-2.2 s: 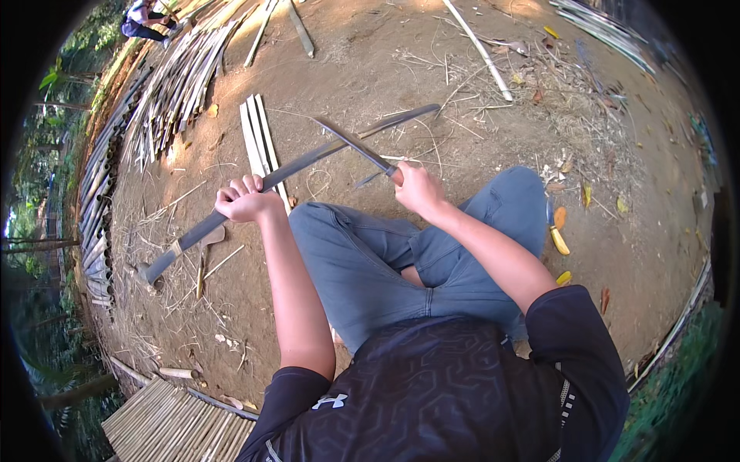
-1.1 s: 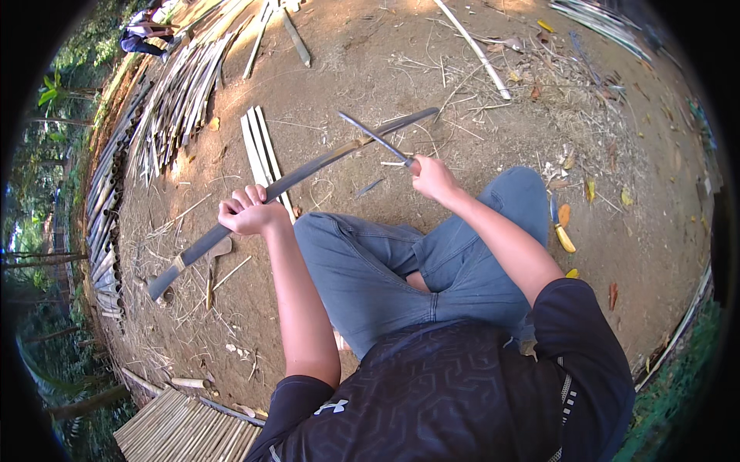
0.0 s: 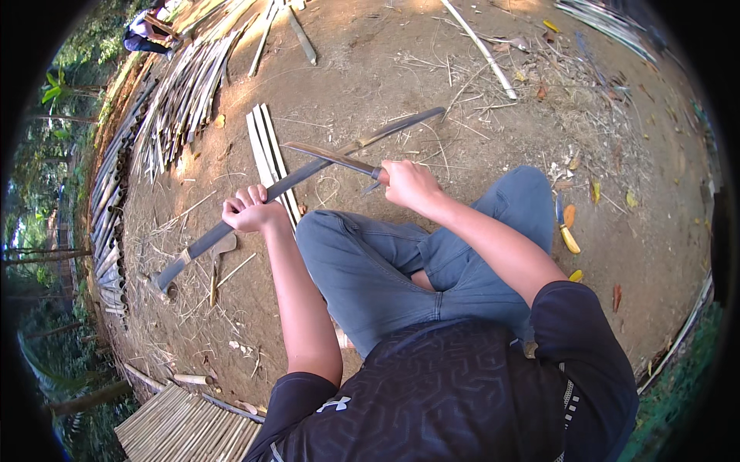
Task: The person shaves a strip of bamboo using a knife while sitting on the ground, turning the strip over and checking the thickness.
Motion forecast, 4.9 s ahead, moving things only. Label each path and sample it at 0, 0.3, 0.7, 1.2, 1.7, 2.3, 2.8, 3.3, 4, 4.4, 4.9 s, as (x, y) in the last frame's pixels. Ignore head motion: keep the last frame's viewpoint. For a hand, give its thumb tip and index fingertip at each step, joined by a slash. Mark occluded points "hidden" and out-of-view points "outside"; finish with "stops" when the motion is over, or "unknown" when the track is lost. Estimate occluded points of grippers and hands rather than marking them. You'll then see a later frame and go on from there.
bamboo strip with dark outer skin: (301, 174) (303, 178) (300, 183) (297, 176) (301, 171) (304, 166) (296, 172) (293, 164) (288, 160) (280, 145) (268, 162)
knife with reddish-brown handle: (356, 165) (374, 146) (364, 160) (381, 152) (375, 153) (403, 139) (446, 156) (418, 210) (417, 219) stops
left hand: (225, 204)/(242, 211) (234, 206)/(249, 214) (231, 212)/(246, 221) (221, 204)/(238, 212) (224, 198)/(240, 205) (223, 194)/(240, 202) (219, 198)/(238, 206) (225, 173)/(245, 187) (246, 149)/(272, 160) (247, 138)/(266, 151) (226, 171)/(242, 159)
right hand: (392, 177)/(394, 176) (407, 169)/(406, 167) (404, 181)/(400, 175) (411, 181)/(412, 176) (399, 187)/(401, 181) (419, 171)/(422, 169) (447, 159)/(446, 162) (416, 230)/(421, 233) (384, 140)/(389, 113) (378, 119)/(365, 114) (362, 108)/(354, 104)

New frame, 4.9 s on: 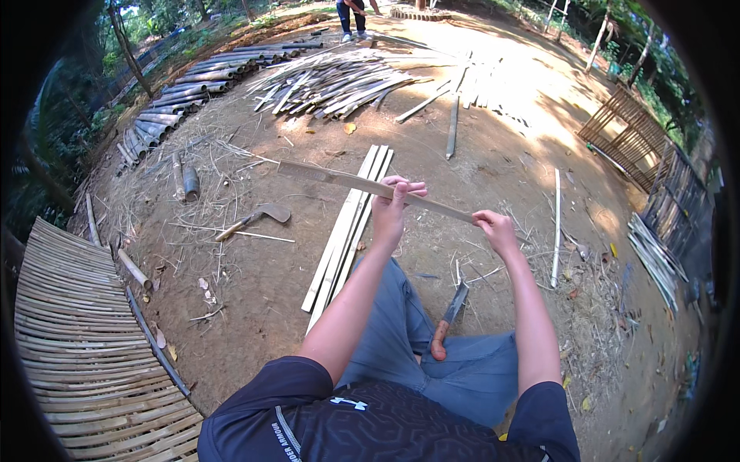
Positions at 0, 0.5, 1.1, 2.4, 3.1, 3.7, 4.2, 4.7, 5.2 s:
bamboo strip with dark outer skin: (407, 199) (397, 216) (393, 221) (433, 181) (428, 177) (421, 194) (423, 199) (417, 202) (429, 208)
knife with reddish-brown handle: (449, 316) (449, 316) (449, 316) (475, 308) (509, 297) (519, 270) (482, 253) (472, 248) (474, 251)
left hand: (400, 179)/(405, 181) (375, 194)/(382, 198) (366, 196)/(377, 204) (408, 136)/(417, 145) (372, 110)/(385, 131) (370, 132)/(372, 160) (371, 136)/(367, 166) (355, 139)/(351, 166) (352, 135)/(354, 163)
right hand: (478, 221)/(476, 215) (458, 228)/(456, 224) (543, 247)/(544, 251) (469, 310)/(468, 316) (489, 305)/(488, 311) (494, 286)/(498, 292) (465, 281)/(468, 277) (471, 279)/(472, 279) (458, 280)/(467, 278)

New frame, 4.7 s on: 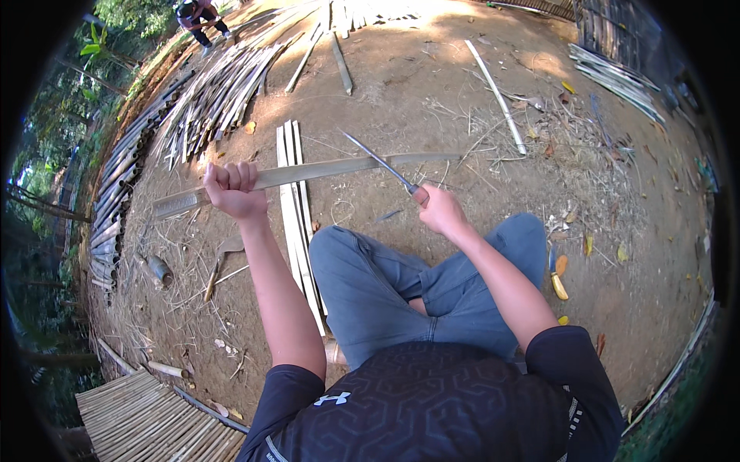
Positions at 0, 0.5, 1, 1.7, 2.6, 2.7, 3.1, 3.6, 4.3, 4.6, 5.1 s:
bamboo strip with dark outer skin: (305, 172) (324, 167) (321, 149) (301, 161) (295, 167) (293, 173) (294, 176) (295, 171) (293, 165) (301, 159) (297, 155)
knife with reddish-brown handle: (397, 174) (406, 175) (399, 172) (395, 171) (429, 168) (417, 168) (413, 171) (437, 171) (436, 181) (393, 179) (421, 180)
left hand: (209, 165)/(224, 188) (207, 162)/(223, 184) (222, 127)/(237, 154) (215, 143)/(231, 165) (220, 154)/(237, 177) (217, 155)/(235, 179) (216, 165)/(233, 186) (220, 157)/(236, 180) (225, 141)/(240, 167) (221, 127)/(234, 158) (222, 128)/(236, 157)
right hand: (425, 200)/(427, 198) (410, 210)/(420, 201) (416, 202)/(423, 199) (429, 192)/(432, 189) (455, 186)/(459, 186) (451, 185)/(455, 185) (450, 182)/(454, 181) (458, 184)/(462, 184) (454, 200)/(459, 198) (434, 196)/(439, 197) (442, 195)/(443, 195)

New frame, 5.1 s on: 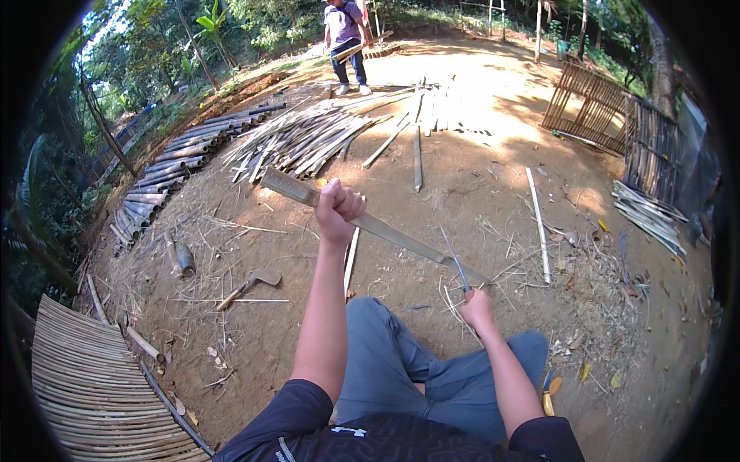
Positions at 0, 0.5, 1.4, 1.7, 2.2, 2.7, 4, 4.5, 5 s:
knife with reddish-brown handle: (462, 277) (476, 286) (448, 276) (448, 276) (473, 279) (463, 281) (468, 282) (486, 295) (477, 296)
left hand: (332, 180)/(331, 207) (319, 185)/(319, 213) (303, 191)/(305, 217) (299, 190)/(301, 216) (308, 180)/(308, 206) (302, 183)/(301, 209) (313, 173)/(313, 201) (319, 167)/(319, 195) (310, 175)/(312, 202)
right hand: (467, 298)/(468, 299) (475, 301)/(477, 305) (466, 295)/(468, 296) (467, 296)/(468, 295) (479, 295)/(481, 297) (474, 296)/(476, 299) (479, 305)/(478, 308) (485, 304)/(485, 311) (475, 303)/(471, 312)

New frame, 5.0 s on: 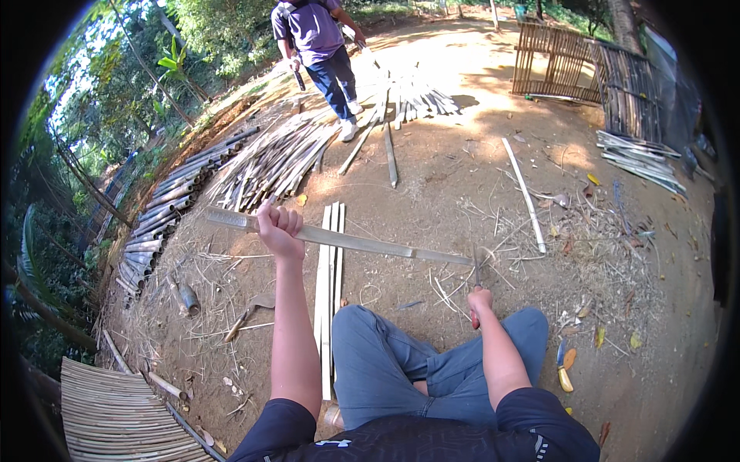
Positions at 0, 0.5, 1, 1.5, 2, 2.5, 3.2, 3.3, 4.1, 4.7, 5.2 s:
bamboo strip with dark outer skin: (340, 239) (336, 236) (335, 239) (335, 249) (324, 274) (340, 313) (386, 339) (401, 338) stops
knife with reddish-brown handle: (476, 281) (484, 285) (492, 288) (492, 260) (471, 223) (453, 195) (439, 189) (438, 189) (427, 179) (383, 169) (371, 142)
perforated knife with pale wooden handle: (298, 76) (298, 76) (298, 76) (298, 76) (298, 76) (298, 76) (298, 76) (298, 76) (298, 76) (386, 203) (395, 227)
left hand: (265, 201)/(272, 225) (271, 197)/(278, 222) (270, 202)/(278, 223) (267, 213)/(276, 235) (259, 251)/(272, 268) (268, 317)/(281, 319) (323, 360)/(334, 362) (350, 385)/(352, 388) (270, 221)/(270, 218) (374, 189)/(366, 185) (396, 228)/(387, 221)
right hand: (475, 288)/(473, 297) (476, 297)/(476, 299) (478, 299)/(478, 297) (485, 277)/(485, 284) (482, 225)/(491, 228) (463, 190)/(472, 175) (455, 171)/(458, 160) (453, 169)/(454, 158) (432, 150)/(428, 136) (385, 137)/(381, 120) (375, 111)/(367, 88)

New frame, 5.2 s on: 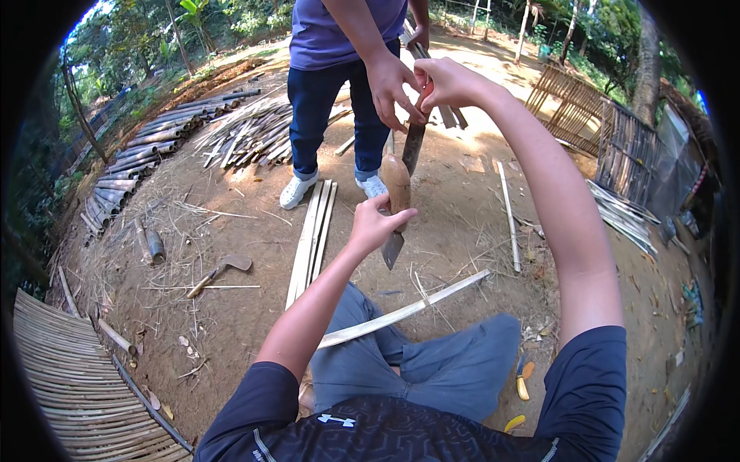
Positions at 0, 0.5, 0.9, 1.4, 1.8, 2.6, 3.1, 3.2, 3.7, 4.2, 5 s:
bamboo strip with dark outer skin: (385, 321) (385, 321) (385, 321) (385, 321) (385, 321) (382, 322) (370, 268) (359, 245) (356, 213) (341, 196) (326, 237)
knife with reddish-brown handle: (416, 129) (344, 109) (344, 109) hidden hidden hidden hidden hidden hidden hidden hidden
perforated knife with pale wooden handle: (397, 215) (389, 221) (425, 237) (461, 246) (457, 261) (458, 285) (466, 268) (470, 264) (462, 278) (450, 288) (421, 281)
left hand: (415, 212)/(403, 205) (407, 218)/(396, 210) (439, 242)/(432, 229) (387, 249)/(389, 247) (395, 347)/(397, 347) (311, 350)/(309, 348) (286, 251)/(298, 254) (276, 209)/(289, 213) (323, 174)/(332, 170) (323, 182)/(345, 196) (333, 215)/(336, 240)
right hand: (428, 104)/(428, 83) (399, 118)/(387, 98) (426, 220)/(419, 210) (475, 245)/(475, 239) (467, 271)/(472, 270) (456, 296)/(456, 297) (455, 286)/(457, 285) (458, 282)/(460, 281) (450, 295)/(446, 291) (443, 308)/(448, 304) (425, 305)/(428, 304)

